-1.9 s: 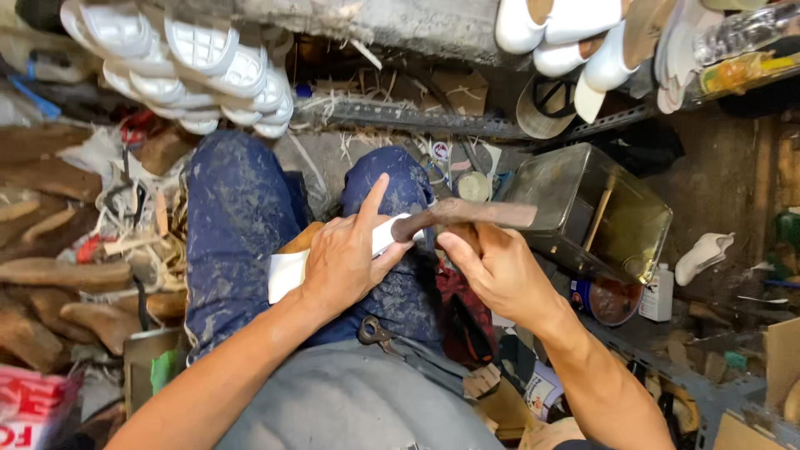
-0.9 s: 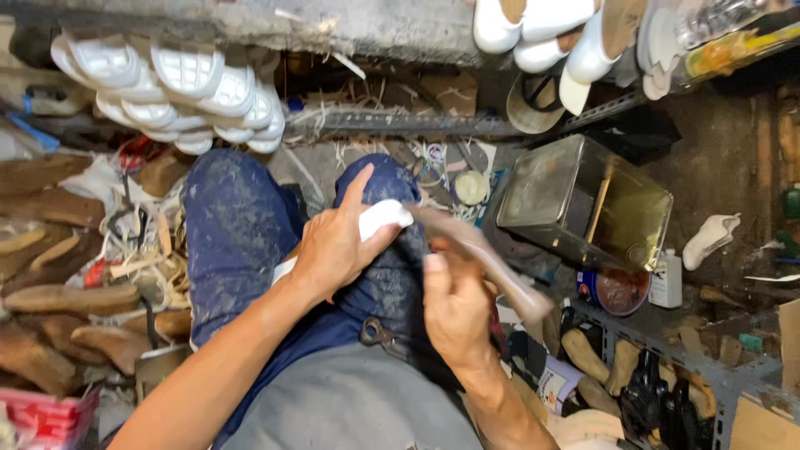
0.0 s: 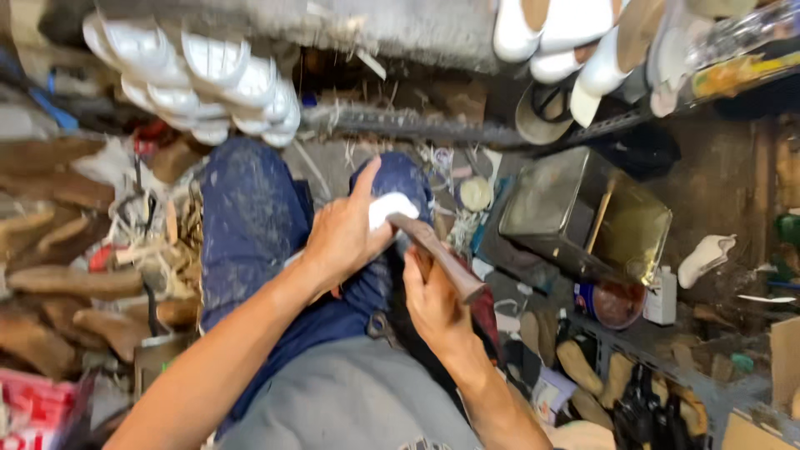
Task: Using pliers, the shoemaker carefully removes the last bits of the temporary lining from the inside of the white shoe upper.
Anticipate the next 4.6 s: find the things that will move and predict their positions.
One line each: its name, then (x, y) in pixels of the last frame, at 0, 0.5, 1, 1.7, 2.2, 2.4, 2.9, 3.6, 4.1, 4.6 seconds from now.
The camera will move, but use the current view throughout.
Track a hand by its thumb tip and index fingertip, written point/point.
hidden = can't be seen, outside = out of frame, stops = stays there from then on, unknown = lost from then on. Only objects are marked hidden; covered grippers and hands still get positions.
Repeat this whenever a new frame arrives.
white shoe upper on a wooden last: (355, 233) (336, 232) (338, 237) (354, 240) (348, 241) (345, 245) (350, 242) (366, 238) (340, 215) (342, 208)
cobbler's hammer with wooden handle: (434, 256) (477, 234) (488, 220) (522, 228) (500, 242) (510, 242) (497, 218) (506, 241) (466, 196) (466, 207)
left hand: (393, 224)/(378, 161) (388, 242)/(360, 175) (395, 245)/(363, 187) (398, 247)/(385, 191) (417, 255)/(398, 223) (418, 240)/(392, 223) (417, 245)/(396, 225) (335, 266)/(323, 232) (328, 236)/(313, 210) (324, 227)/(311, 203)
right hand: (406, 249)/(422, 244) (472, 242)/(478, 224) (403, 217)/(404, 194) (498, 230)/(486, 239) (484, 258)/(480, 249) (493, 252)/(481, 243) (483, 226)/(472, 238) (494, 242)/(488, 255) (449, 205)/(434, 226) (445, 210)/(441, 201)

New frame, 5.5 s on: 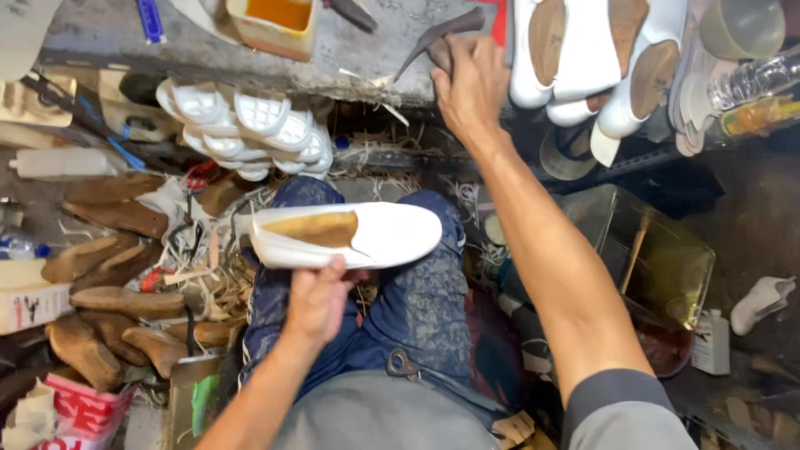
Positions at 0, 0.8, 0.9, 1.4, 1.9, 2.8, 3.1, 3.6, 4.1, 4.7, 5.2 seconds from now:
white shoe upper on a wooden last: (346, 236) (342, 244) (343, 245) (346, 256) (365, 244) (337, 226) (335, 221) (322, 217) (325, 212) (321, 206) (378, 240)
cobbler's hammer with wooden handle: (444, 45) (451, 68) stops
dark metal pincer pliers: (426, 376) (426, 376) (426, 376) (426, 376) (443, 359) (372, 258) (378, 250) (447, 232) (365, 242) (370, 221) (438, 284)
left hand: (344, 258)/(340, 231) (292, 223)/(351, 214) (294, 223)/(353, 214) (314, 232)/(359, 227) (384, 234)/(382, 201) (310, 222)/(329, 193) (306, 213)/(325, 187) (238, 201)/(262, 180) (293, 209)/(308, 181) (296, 212)/(310, 185) (385, 270)/(385, 226)
right hand: (436, 71)/(449, 36) (407, 208)/(408, 198) (407, 209)/(409, 198) (432, 253)/(425, 247) (459, 364)/(452, 354) (390, 270)/(382, 284) (396, 265)/(396, 291) (445, 267)/(430, 260) (385, 262)/(362, 256) (392, 237)/(396, 260) (534, 299)/(505, 298)

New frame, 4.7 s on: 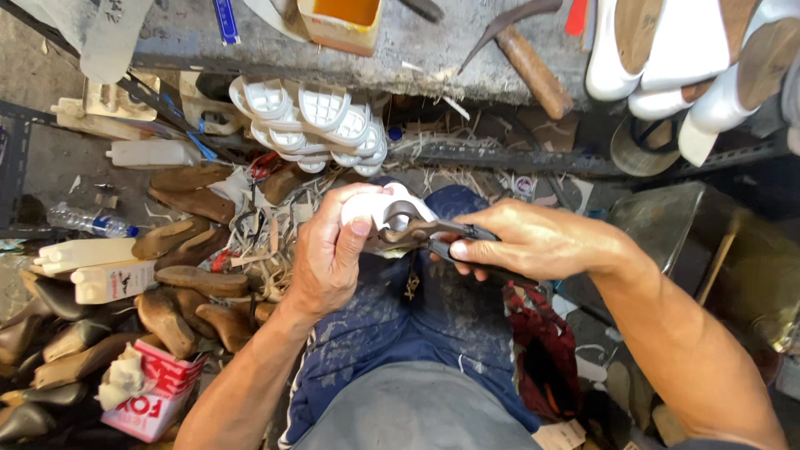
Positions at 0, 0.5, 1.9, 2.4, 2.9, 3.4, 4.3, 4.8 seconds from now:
white shoe upper on a wooden last: (384, 212) (438, 248) (411, 237) (401, 208) (419, 226) (422, 277) (428, 240) (428, 243)
dark metal pincer pliers: (435, 233) (504, 302) (462, 287) (439, 255) (472, 270) (482, 361) (484, 283) (476, 298)
left hand: (360, 220)/(373, 190) (444, 278)/(447, 235) (418, 261)/(421, 222) (400, 226)/(394, 198) (424, 249)/(421, 204) (443, 330)/(414, 261) (418, 261)/(434, 220) (436, 266)/(449, 233)
right hand: (454, 247)/(456, 269) (608, 321)/(575, 317) (483, 322)/(475, 311) (437, 266)/(437, 272) (487, 298)/(482, 261) (505, 344)/(478, 326) (554, 279)/(531, 271) (520, 326)/(512, 308)

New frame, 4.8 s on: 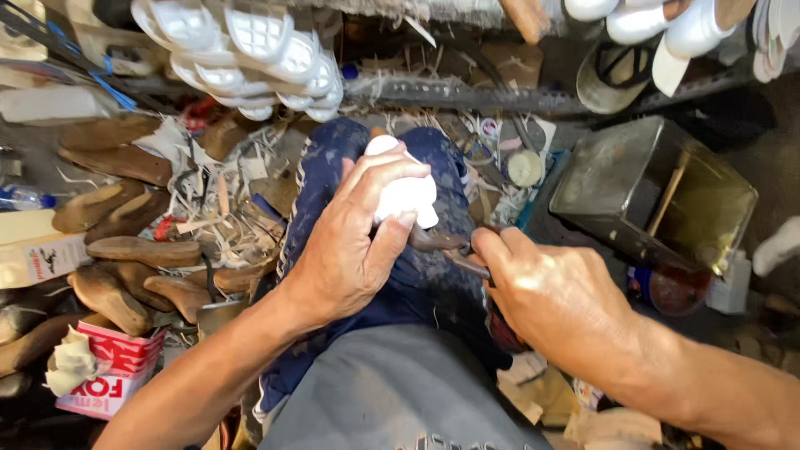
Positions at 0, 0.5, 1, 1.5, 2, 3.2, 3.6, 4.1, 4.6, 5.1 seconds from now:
white shoe upper on a wooden last: (400, 188) (401, 193) (404, 194) (394, 178) (395, 185) (386, 186) (384, 185) (406, 233) (395, 235) (402, 241)
cobbler's hammer with wooden handle: (524, 15) (524, 15) (524, 15) (524, 15) (524, 15) (524, 15) (524, 15) outside (442, 85) (346, 153)
dark metal pincer pliers: (455, 246) (455, 231) (447, 255) (431, 220) (421, 238) (397, 245) (387, 251) (464, 315) stops
left hand: (410, 214)/(423, 175) (400, 216)/(416, 176) (406, 221)/(419, 178) (387, 195)/(397, 155) (386, 210)/(395, 169) (369, 202)/(372, 163) (370, 211)/(380, 169) (389, 212)/(372, 162) (398, 225)/(377, 173) (404, 230)/(376, 174)
right hand: (499, 271)/(491, 253) (499, 255)/(474, 215) (490, 272)/(479, 254) (457, 243)/(450, 215) (458, 262)/(445, 228) (423, 267)/(413, 239) (388, 269)/(384, 277) (497, 26)/outside (476, 135)/(478, 140) (399, 204)/(430, 200)

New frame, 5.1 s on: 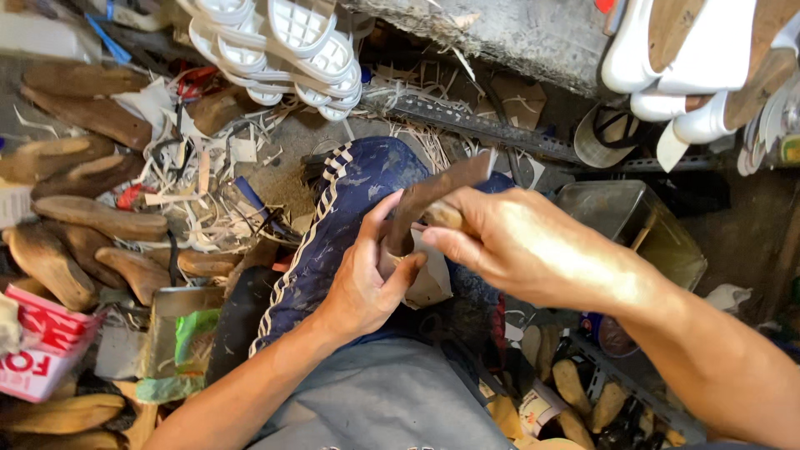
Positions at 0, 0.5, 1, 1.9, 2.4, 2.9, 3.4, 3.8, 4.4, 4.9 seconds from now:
cobbler's hammer with wooden handle: (438, 202) (482, 203) (505, 216) (534, 350) (507, 321) (495, 287) (457, 293) (530, 296) (515, 314) (585, 317)
left hand: (419, 257)/(399, 194) (419, 257)/(403, 192) (410, 266)/(394, 194) (410, 264)/(381, 202) (405, 263)/(376, 199) (390, 256)/(404, 224) (395, 263)/(371, 198) (395, 258)/(366, 191) (395, 248)/(357, 185) (391, 242)/(353, 177)
right hand: (431, 237)/(463, 239) (462, 234)/(510, 246) (482, 232)/(496, 274) (487, 351)/(496, 325) (457, 321)/(455, 304) (458, 305)/(453, 295) (438, 304)/(433, 313) (465, 314)/(467, 293) (452, 312)/(469, 288) (526, 364)/(498, 317)

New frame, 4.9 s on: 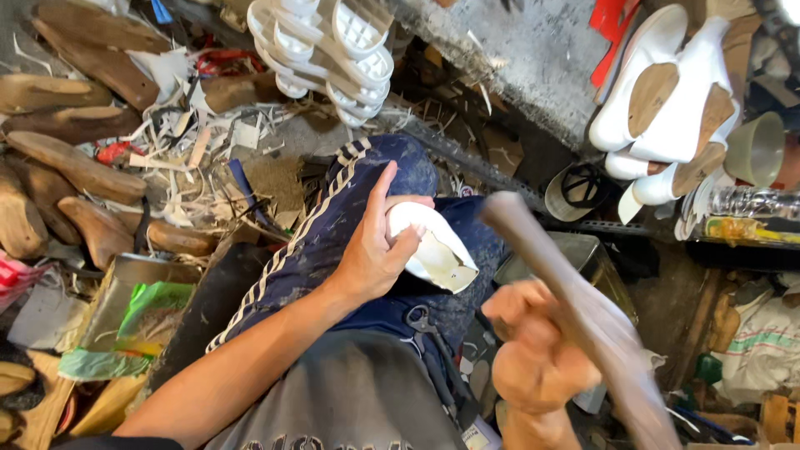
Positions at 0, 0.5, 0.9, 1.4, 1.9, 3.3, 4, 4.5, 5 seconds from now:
white shoe upper on a wooden last: (431, 246) (421, 244) (438, 245) (439, 236) (449, 236) stops
cobbler's hammer with wooden handle: (575, 312) (477, 257) (439, 338) stops
left hand: (417, 228)/(392, 166) (412, 237)/(381, 163) (414, 216)/(395, 159) (420, 206)/(392, 150) (433, 210)/(410, 154) (432, 210)/(410, 154) (433, 211)/(411, 155) stops
right hand: (543, 324)/(506, 303) (457, 261)/(446, 270) (492, 315)/(498, 335) (566, 82)/(562, 82) (516, 53)/(515, 56) (560, 11)/(553, 25) (558, 5)/(556, 2) (564, 3)/(563, 0) outside

